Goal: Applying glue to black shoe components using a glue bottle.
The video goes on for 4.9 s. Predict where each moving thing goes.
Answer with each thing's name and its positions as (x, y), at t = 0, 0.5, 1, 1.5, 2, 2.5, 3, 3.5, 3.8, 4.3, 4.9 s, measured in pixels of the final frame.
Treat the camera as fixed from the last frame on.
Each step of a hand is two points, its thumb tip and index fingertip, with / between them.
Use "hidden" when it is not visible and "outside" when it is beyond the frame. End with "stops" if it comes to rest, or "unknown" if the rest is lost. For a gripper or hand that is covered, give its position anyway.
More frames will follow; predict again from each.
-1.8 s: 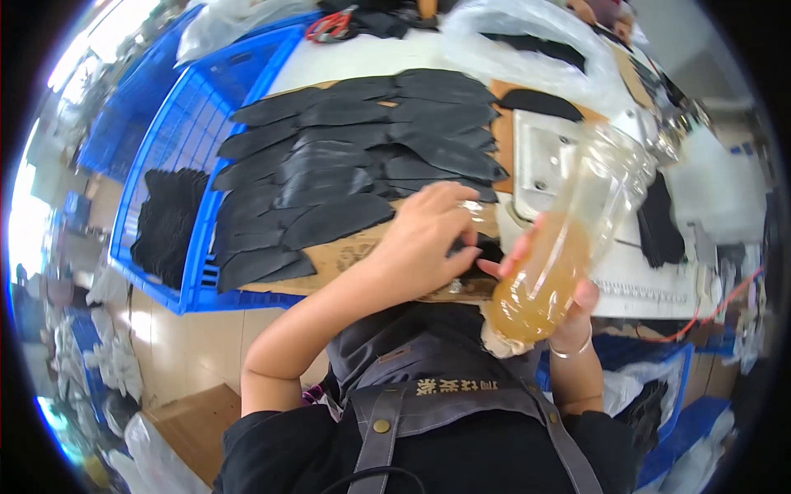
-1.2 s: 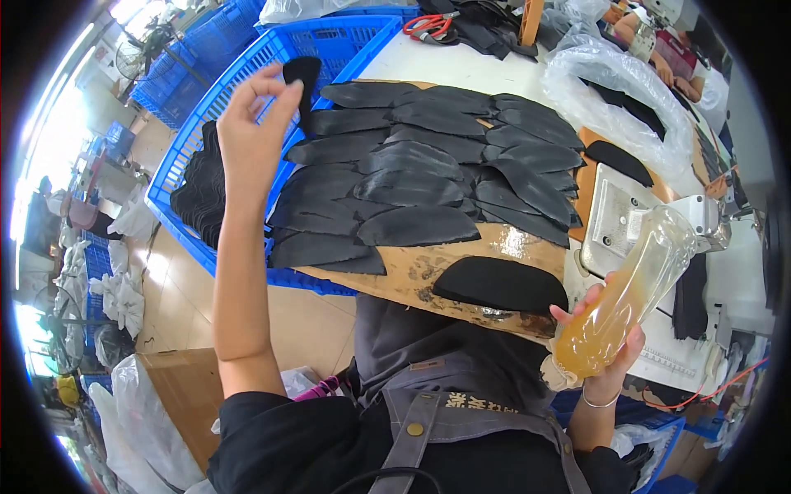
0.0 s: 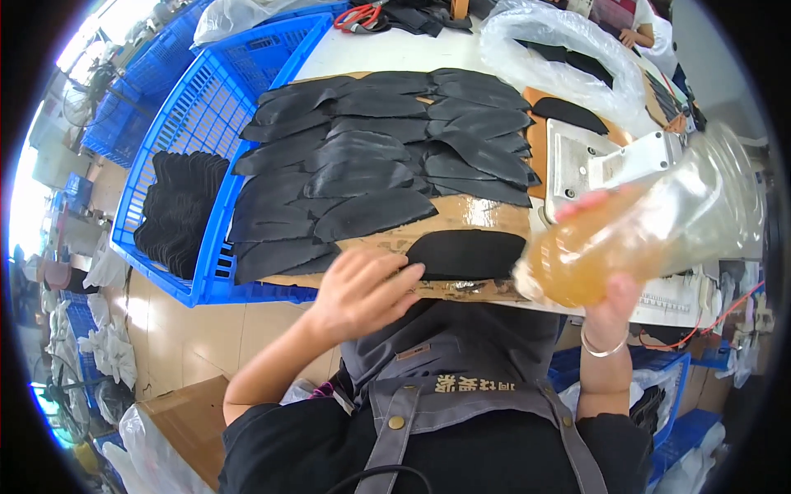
clear plastic glue bottle: (637, 228) (451, 179) (620, 201) (464, 211) (667, 267) (645, 269) (594, 242) (599, 239) (611, 240) (604, 215) (509, 184)
black half-oval shoe piece: (466, 253) (466, 253) (466, 253) (466, 253) (466, 253) (498, 253) (403, 180) (291, 128) (299, 125) (283, 132) (283, 132)
left hand: (405, 290)/(417, 268) (397, 287)/(399, 277) (400, 279)/(404, 271) (398, 281)/(398, 272) (477, 292)/(472, 269) (506, 264)/(502, 240) (384, 165)/(369, 162) (304, 134)/(292, 134) (306, 134)/(288, 129) (408, 282)/(410, 267) (399, 285)/(406, 271)
right hand: (607, 275)/(619, 178) (401, 285)/(414, 190) (548, 272)/(584, 201) (417, 298)/(439, 201) (655, 285)/(669, 241) (651, 293)/(634, 236) (614, 263)/(574, 215) (620, 261)/(581, 213) (633, 265)/(595, 216) (544, 270)/(574, 167) (425, 287)/(419, 205)

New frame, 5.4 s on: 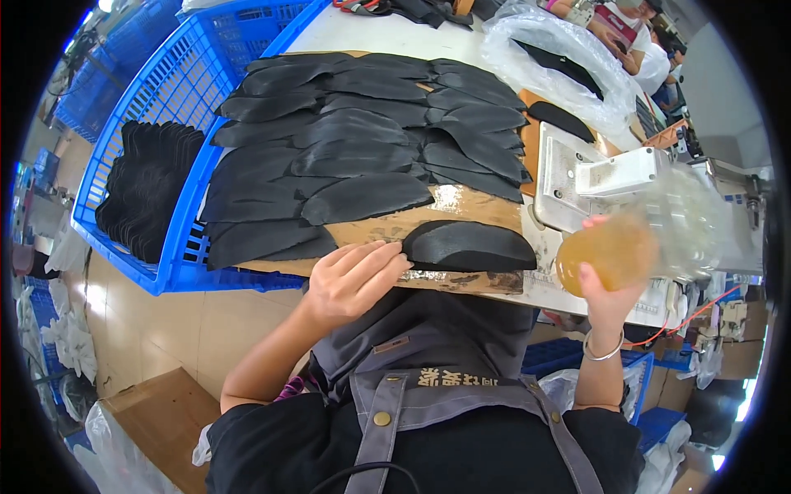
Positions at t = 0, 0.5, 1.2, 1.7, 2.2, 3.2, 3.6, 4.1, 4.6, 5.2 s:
clear plastic glue bottle: (640, 241) (535, 253) (630, 266) (630, 262) (586, 235) (624, 243) (558, 181) (514, 182) (647, 243) (623, 246)
black half-oval shoe piece: (470, 245) (470, 245) (470, 245) (511, 244) (211, 116) (258, 139) stops
left hand: (398, 268)/(398, 261) (396, 275)/(400, 260) (505, 282)/(528, 234) (497, 248)/(490, 230) (205, 107)/(188, 123) (316, 162)/(301, 129) (390, 275)/(399, 257) (388, 283)/(402, 263) (384, 277)/(397, 258) (387, 270)/(394, 260)
right hand: (580, 265)/(622, 213) (442, 294)/(493, 207) (627, 273)/(624, 243) (629, 294)/(610, 231) (592, 274)/(565, 215) (627, 276)/(611, 212) (448, 281)/(477, 160) (418, 270)/(432, 205) (590, 263)/(632, 206) (538, 280)/(570, 220)

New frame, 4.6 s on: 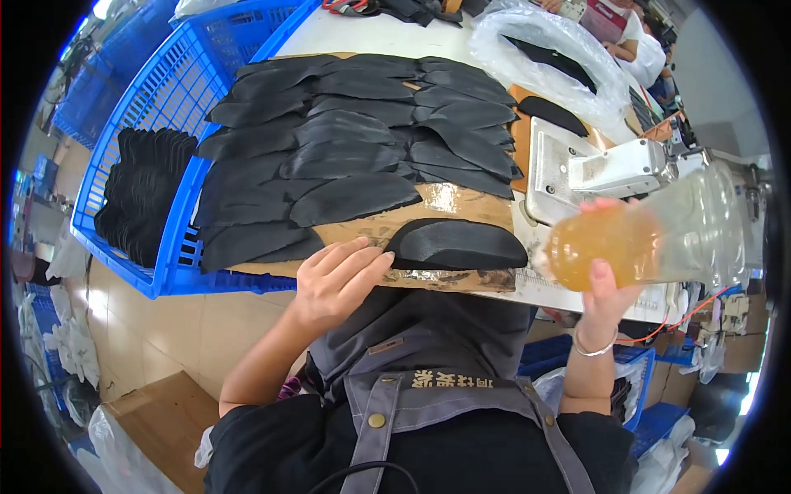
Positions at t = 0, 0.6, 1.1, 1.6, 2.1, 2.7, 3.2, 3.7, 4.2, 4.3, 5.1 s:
clear plastic glue bottle: (643, 237) (619, 241) (631, 263) (619, 260) (588, 252) (588, 246) (601, 250) (550, 186) (527, 180) (542, 181) (449, 229)
black half-oval shoe piece: (457, 243) (457, 243) (457, 243) (463, 246) (433, 192) (245, 177) (246, 176) (236, 177) stops
left hand: (374, 276)/(387, 257) (377, 270)/(384, 259) (494, 275)/(509, 234) (494, 249)/(487, 236) (431, 187)/(420, 184) (260, 189)/(242, 188) (259, 175)/(235, 156) (373, 278)/(387, 258) (377, 284)/(391, 259) (377, 282)/(391, 258) (373, 267)/(367, 249)
right hand: (583, 259)/(627, 199) (531, 277)/(562, 215) (629, 276)/(627, 240) (623, 290)/(594, 228) (601, 283)/(568, 229) (607, 275)/(571, 222) (622, 279)/(587, 221) (445, 271)/(479, 154) (424, 263)/(435, 180) (442, 262)/(455, 175) (413, 284)/(444, 187)

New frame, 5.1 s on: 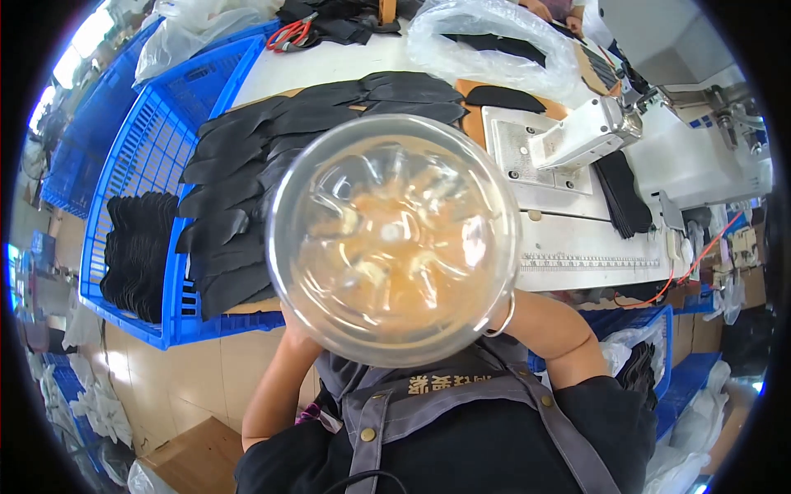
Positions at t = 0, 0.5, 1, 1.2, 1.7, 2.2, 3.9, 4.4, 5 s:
clear plastic glue bottle: (393, 240) (625, 222) (607, 228) (598, 230) (539, 210) (536, 204) (532, 172) (393, 225) (623, 215)
black half-oval shoe piece: (412, 259) (412, 259) (412, 259) (420, 259) (279, 196) (239, 256) (221, 262) stops
left hand: (350, 287)/(340, 271) (390, 281)/(369, 264) (459, 258)/(461, 227) (454, 248)/(445, 232) (230, 193)/(217, 198) (244, 270)/(231, 274) (350, 292)/(360, 274) (344, 302)/(346, 282) (357, 276)/(351, 269)
right hand: (373, 297)/(378, 202) (602, 232)/(619, 199) (599, 248)/(593, 205) (604, 255)/(576, 200) (550, 246)/(511, 196) (553, 239)/(511, 188) (453, 250)/(456, 180) (373, 294)/(376, 215) (579, 232)/(603, 190)

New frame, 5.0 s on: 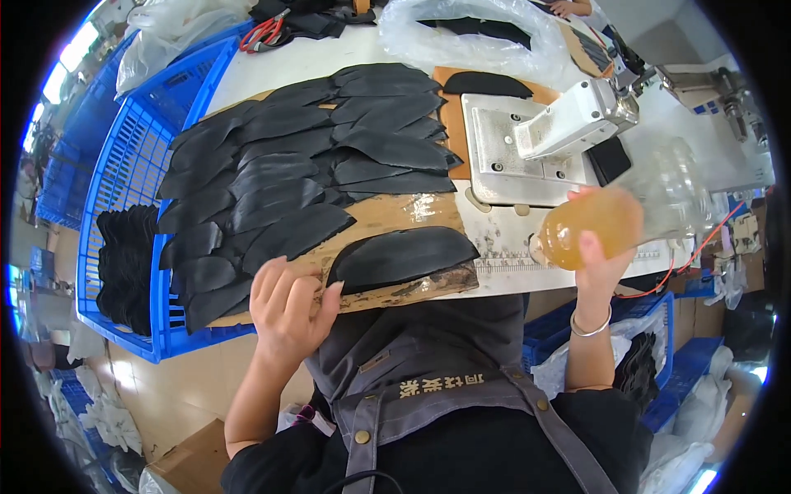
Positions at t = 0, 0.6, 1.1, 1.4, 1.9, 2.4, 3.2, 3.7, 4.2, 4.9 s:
clear plastic glue bottle: (622, 212) (596, 226) (523, 207) (529, 207) (533, 206) (548, 197) (397, 184) (454, 174) (576, 199) (595, 206)
black half-oval shoe piece: (404, 257) (404, 257) (365, 211) (189, 71) (293, 100) stops
left hand: (336, 286)/(328, 280) (432, 268)/(424, 236) (355, 213)/(334, 212) (196, 85)/(183, 96) (304, 97)/(287, 99) (340, 285)/(340, 260) (337, 307)/(339, 289) (339, 303)/(342, 284) (334, 297)/(336, 285) (335, 298)/(328, 291)
right hand: (573, 233)/(600, 184) (597, 251)/(578, 199) (543, 244)/(492, 195) (558, 240)/(501, 192) (556, 238)/(499, 191) (572, 234)/(513, 178) (336, 297)/(320, 206) (376, 275)/(371, 185) (474, 260)/(507, 169) (525, 252)/(553, 194)

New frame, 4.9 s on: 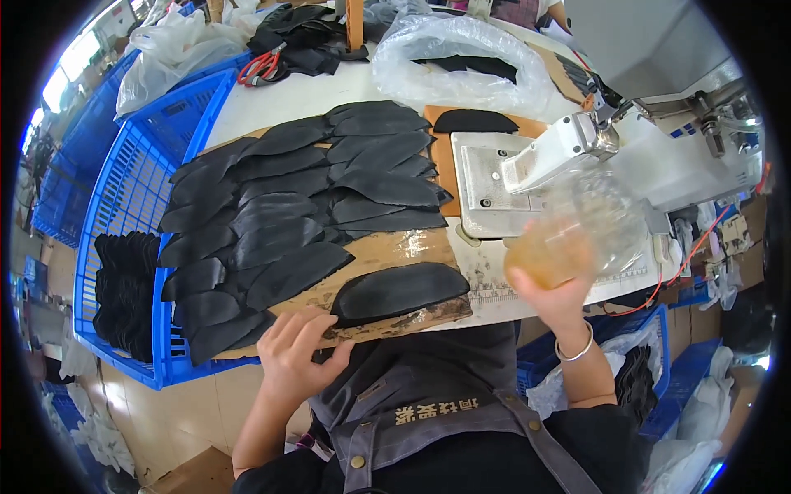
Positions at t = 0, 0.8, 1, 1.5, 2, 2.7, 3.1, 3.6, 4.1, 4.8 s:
clear plastic glue bottle: (578, 235) (556, 254) (556, 255) (538, 269) (526, 261) (518, 259) (519, 257) (527, 261) (442, 246) (476, 198)
black half-oval shoe piece: (400, 291) (400, 291) (413, 290) (423, 287) (406, 285) (288, 162) (288, 160) (272, 163) stops
left hand: (334, 331)/(328, 324) (438, 301)/(445, 264) (430, 289)/(430, 267) (428, 285)/(420, 276) (395, 284)/(383, 276) (295, 159)/(288, 155) (301, 163)/(278, 162) (292, 263)/(281, 276) (333, 334)/(337, 319) (338, 337)/(338, 319)
right hand: (513, 282)/(538, 226) (576, 263)/(539, 232) (575, 264)/(539, 231) (571, 280)/(513, 242) (556, 270)/(504, 239) (548, 268)/(499, 239) (547, 266)/(497, 239) (556, 278)/(506, 238) (386, 329)/(388, 214) (413, 290)/(415, 205)

